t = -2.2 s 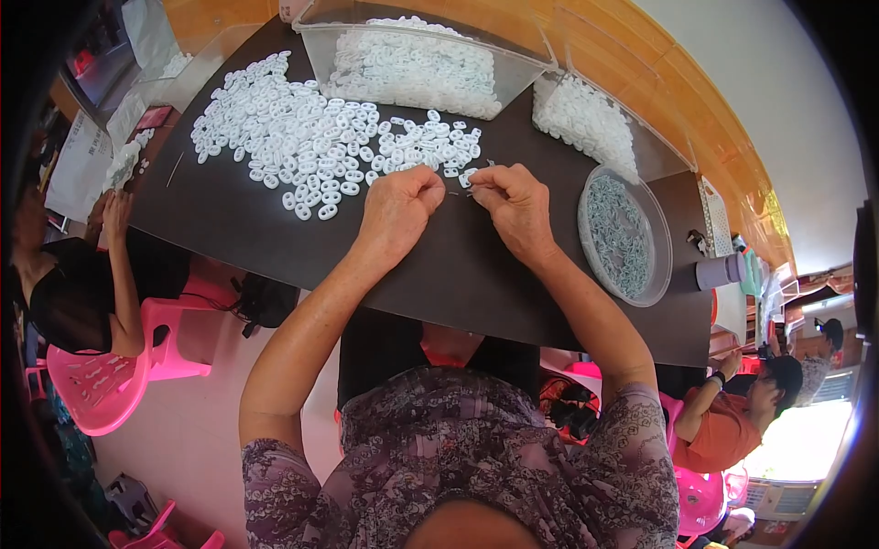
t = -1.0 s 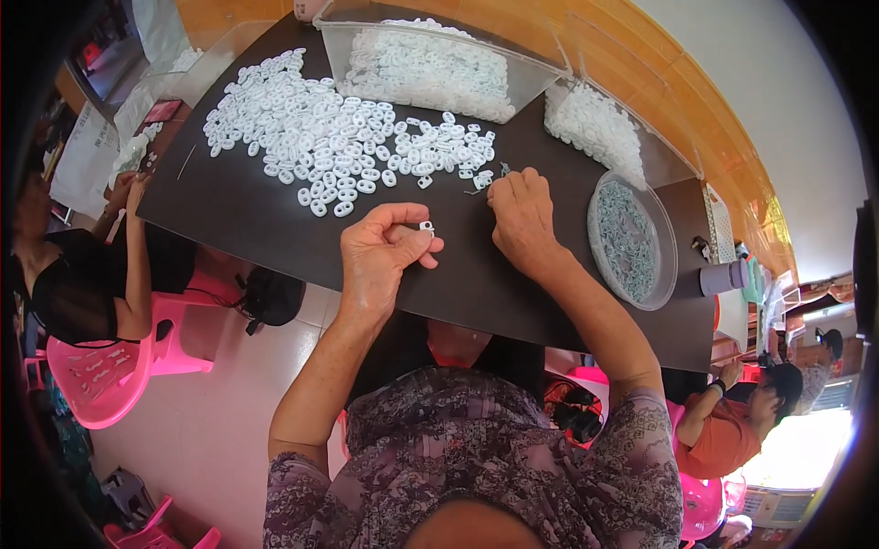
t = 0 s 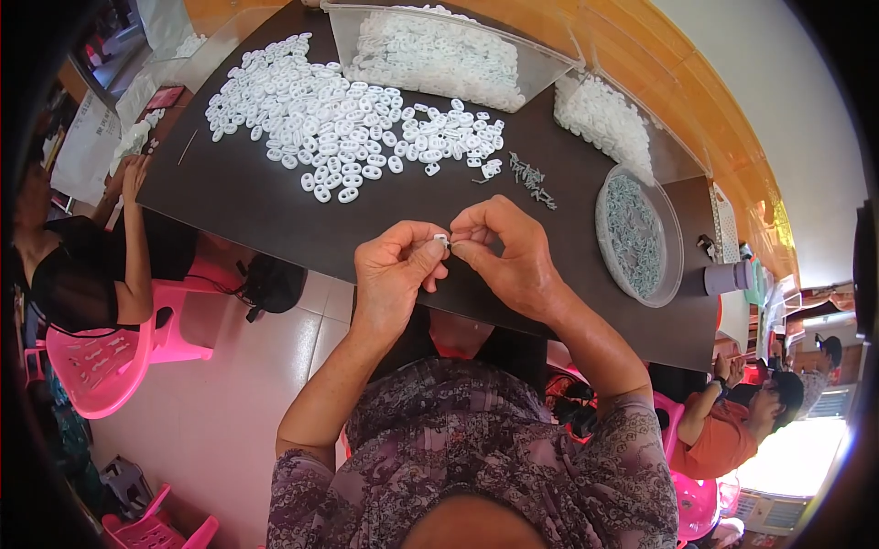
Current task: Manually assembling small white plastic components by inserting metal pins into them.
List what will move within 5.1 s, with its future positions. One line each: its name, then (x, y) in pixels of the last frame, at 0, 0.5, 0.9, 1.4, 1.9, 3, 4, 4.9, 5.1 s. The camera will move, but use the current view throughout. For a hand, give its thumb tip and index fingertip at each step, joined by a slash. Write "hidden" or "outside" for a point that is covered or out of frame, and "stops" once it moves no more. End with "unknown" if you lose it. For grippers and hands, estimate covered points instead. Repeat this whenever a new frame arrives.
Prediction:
right hand: (463, 245)/(461, 228) (459, 243)/(462, 230) (456, 246)/(459, 233) (456, 242)/(459, 227) (453, 244)/(456, 233) (450, 241)/(450, 241) (454, 166)/(446, 159) (477, 231)/(467, 216) (474, 233)/(465, 217)

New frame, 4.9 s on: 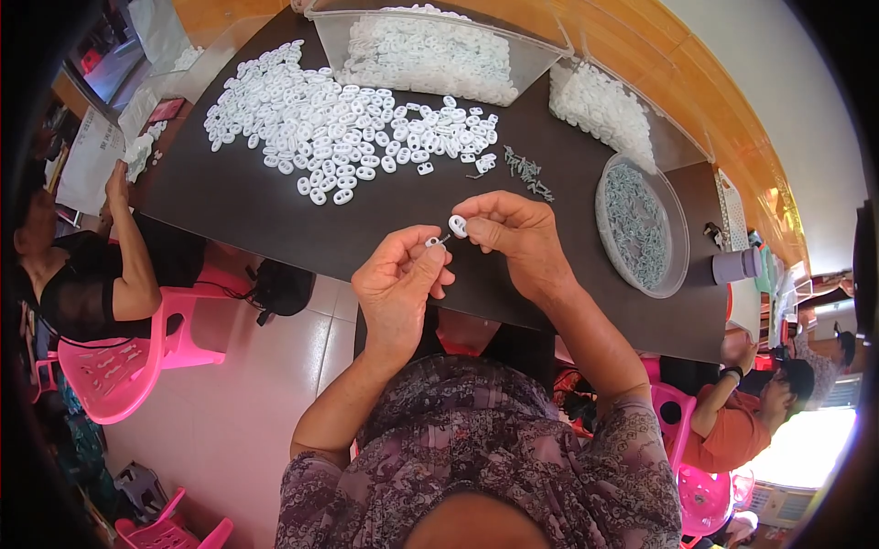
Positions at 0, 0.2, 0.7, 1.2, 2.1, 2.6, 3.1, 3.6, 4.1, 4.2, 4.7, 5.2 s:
small white plastic insert: (433, 243) (433, 243) (429, 244) (430, 246) (434, 245) (435, 242) (447, 244) (449, 251) (448, 254) (448, 257) (451, 257) (447, 263)
white oval two-hole plastic shell: (459, 226) (455, 227) (448, 230) (446, 232) (442, 238) (441, 235) (452, 236) (450, 239) (447, 243) (447, 246) (450, 247) (447, 254)
right hand: (471, 226)/(460, 212) (467, 229)/(458, 213) (458, 231)/(451, 216) (457, 231)/(450, 221) (457, 239)/(449, 229) (456, 242)/(449, 222) (460, 253)/(458, 226) (458, 259)/(457, 229) (454, 263)/(455, 234) (453, 262)/(455, 233) (455, 260)/(458, 233) (457, 269)/(459, 239)

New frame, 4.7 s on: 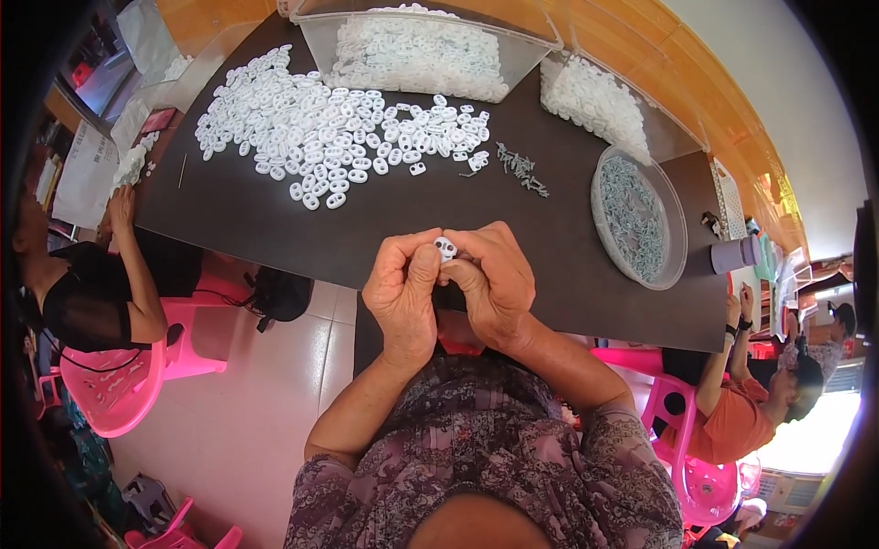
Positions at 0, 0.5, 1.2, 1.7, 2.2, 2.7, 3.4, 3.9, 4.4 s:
small white plastic insert: (446, 257) (442, 263) (440, 272) (440, 273) (435, 269) (435, 260) (444, 241) (455, 229) (449, 219)
white oval two-hole plastic shell: (445, 247) (442, 254) (440, 259) (437, 259) (435, 254) (438, 241) (477, 202) (479, 203) (482, 196)
left hand: (429, 250)/(435, 237) (432, 263)/(434, 232) (427, 262)/(429, 245) (425, 269)/(425, 245) (421, 268)/(419, 243) (420, 257)/(421, 235) (436, 224)/(440, 220) (454, 210)/(454, 194) (448, 206)/(446, 204)
right hand: (450, 260)/(452, 233) (453, 268)/(453, 239) (447, 274)/(449, 241) (454, 265)/(448, 240) (455, 254)/(443, 240) (456, 240)/(446, 229) (488, 200)/(484, 192) (492, 198)/(486, 193) (497, 198)/(492, 189)

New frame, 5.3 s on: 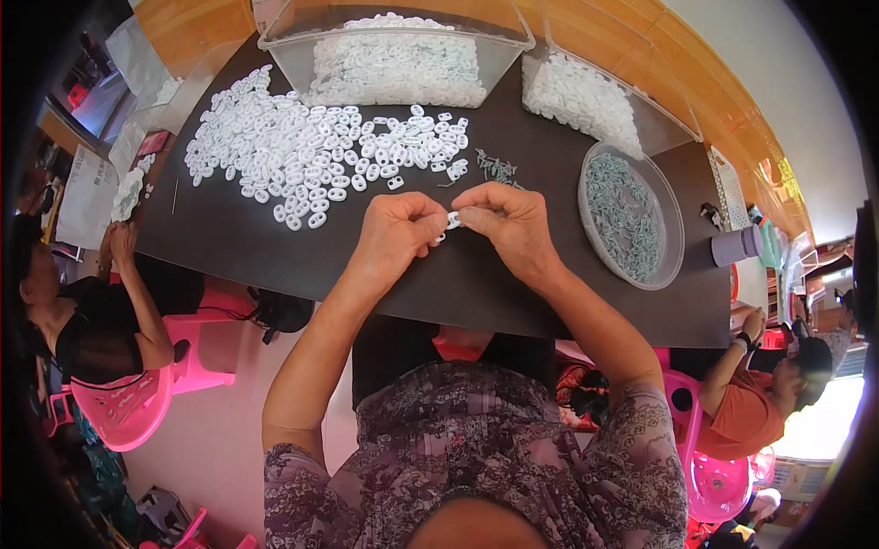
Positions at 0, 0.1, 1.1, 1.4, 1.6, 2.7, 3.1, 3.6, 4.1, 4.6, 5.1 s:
small white plastic insert: (438, 239) (436, 235) (430, 241) (421, 246) (370, 264) (377, 258) (351, 253) (418, 256) (423, 255) (435, 257) (433, 258)
white oval two-hole plastic shell: (452, 220) (449, 219) (440, 224) (432, 224) (377, 240) (381, 238) (354, 228) (426, 233) (432, 234) (444, 237) (444, 238)
wooden toothpick: (176, 196) (176, 196) (176, 196) (176, 196) (176, 196) (292, 194) (375, 199) (454, 244) (482, 214) (490, 229) (481, 228)
left hand: (448, 216)/(446, 220) (441, 214)/(439, 222) (437, 218)/(440, 223) (425, 224)/(431, 227) (368, 240)/(376, 243) (371, 241)/(374, 239) (349, 227)/(356, 231) (415, 231)/(429, 242) (424, 234)/(435, 244) (433, 235)/(446, 246) (433, 236)/(443, 249)
right hand: (464, 215)/(458, 209) (467, 209)/(461, 202) (521, 249)/(520, 240) (488, 205)/(483, 195) (347, 161)/(337, 153) (193, 206)/(191, 199) (366, 165)/(370, 175) (471, 248)/(469, 238) (481, 230)/(483, 223) (496, 220)/(495, 212) (486, 225)/(484, 217)

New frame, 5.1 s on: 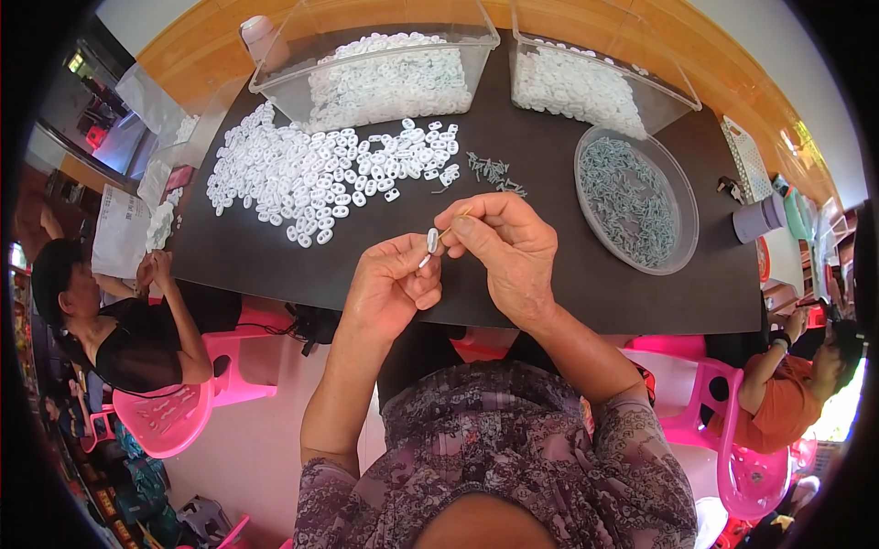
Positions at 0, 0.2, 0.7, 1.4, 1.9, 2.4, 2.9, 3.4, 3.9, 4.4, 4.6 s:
wooden toothpick: (452, 226) (449, 228) (443, 225) (444, 229) (437, 235) (439, 228) (438, 228) (433, 231) (436, 223) stops
right hand: (464, 223)/(461, 216) (459, 226)/(456, 219) (456, 223)/(454, 214) (454, 232)/(451, 223) (448, 231)/(447, 225) (446, 233)/(444, 228) (446, 230)/(446, 224) (439, 233)/(441, 230) (442, 226)/(443, 224) (439, 221)/(441, 219) (442, 216)/(442, 216)

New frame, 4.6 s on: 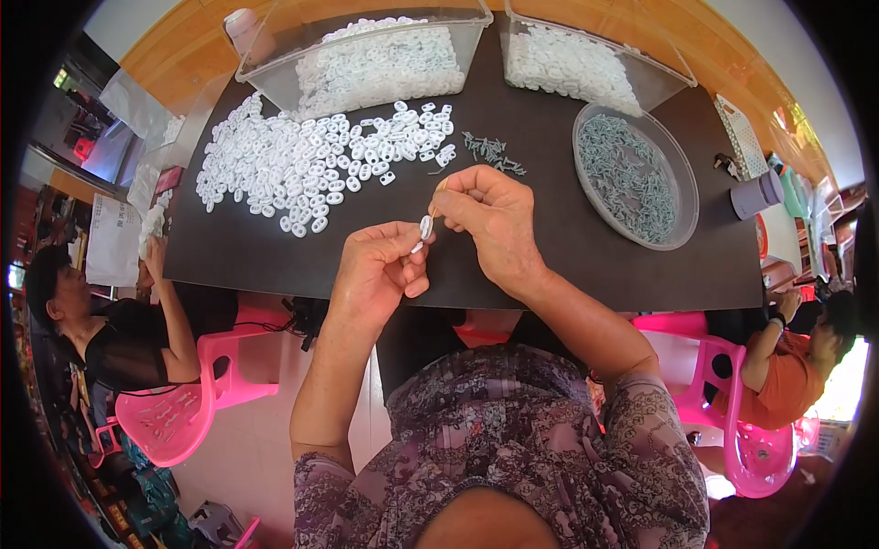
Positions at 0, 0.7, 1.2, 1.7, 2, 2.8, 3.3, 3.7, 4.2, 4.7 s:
wooden toothpick: (437, 200) (436, 193) (429, 184) (425, 198) stops
left hand: (415, 228)/(427, 238) (419, 214)/(425, 232) (419, 209)/(425, 224) (413, 215)/(418, 234) stops

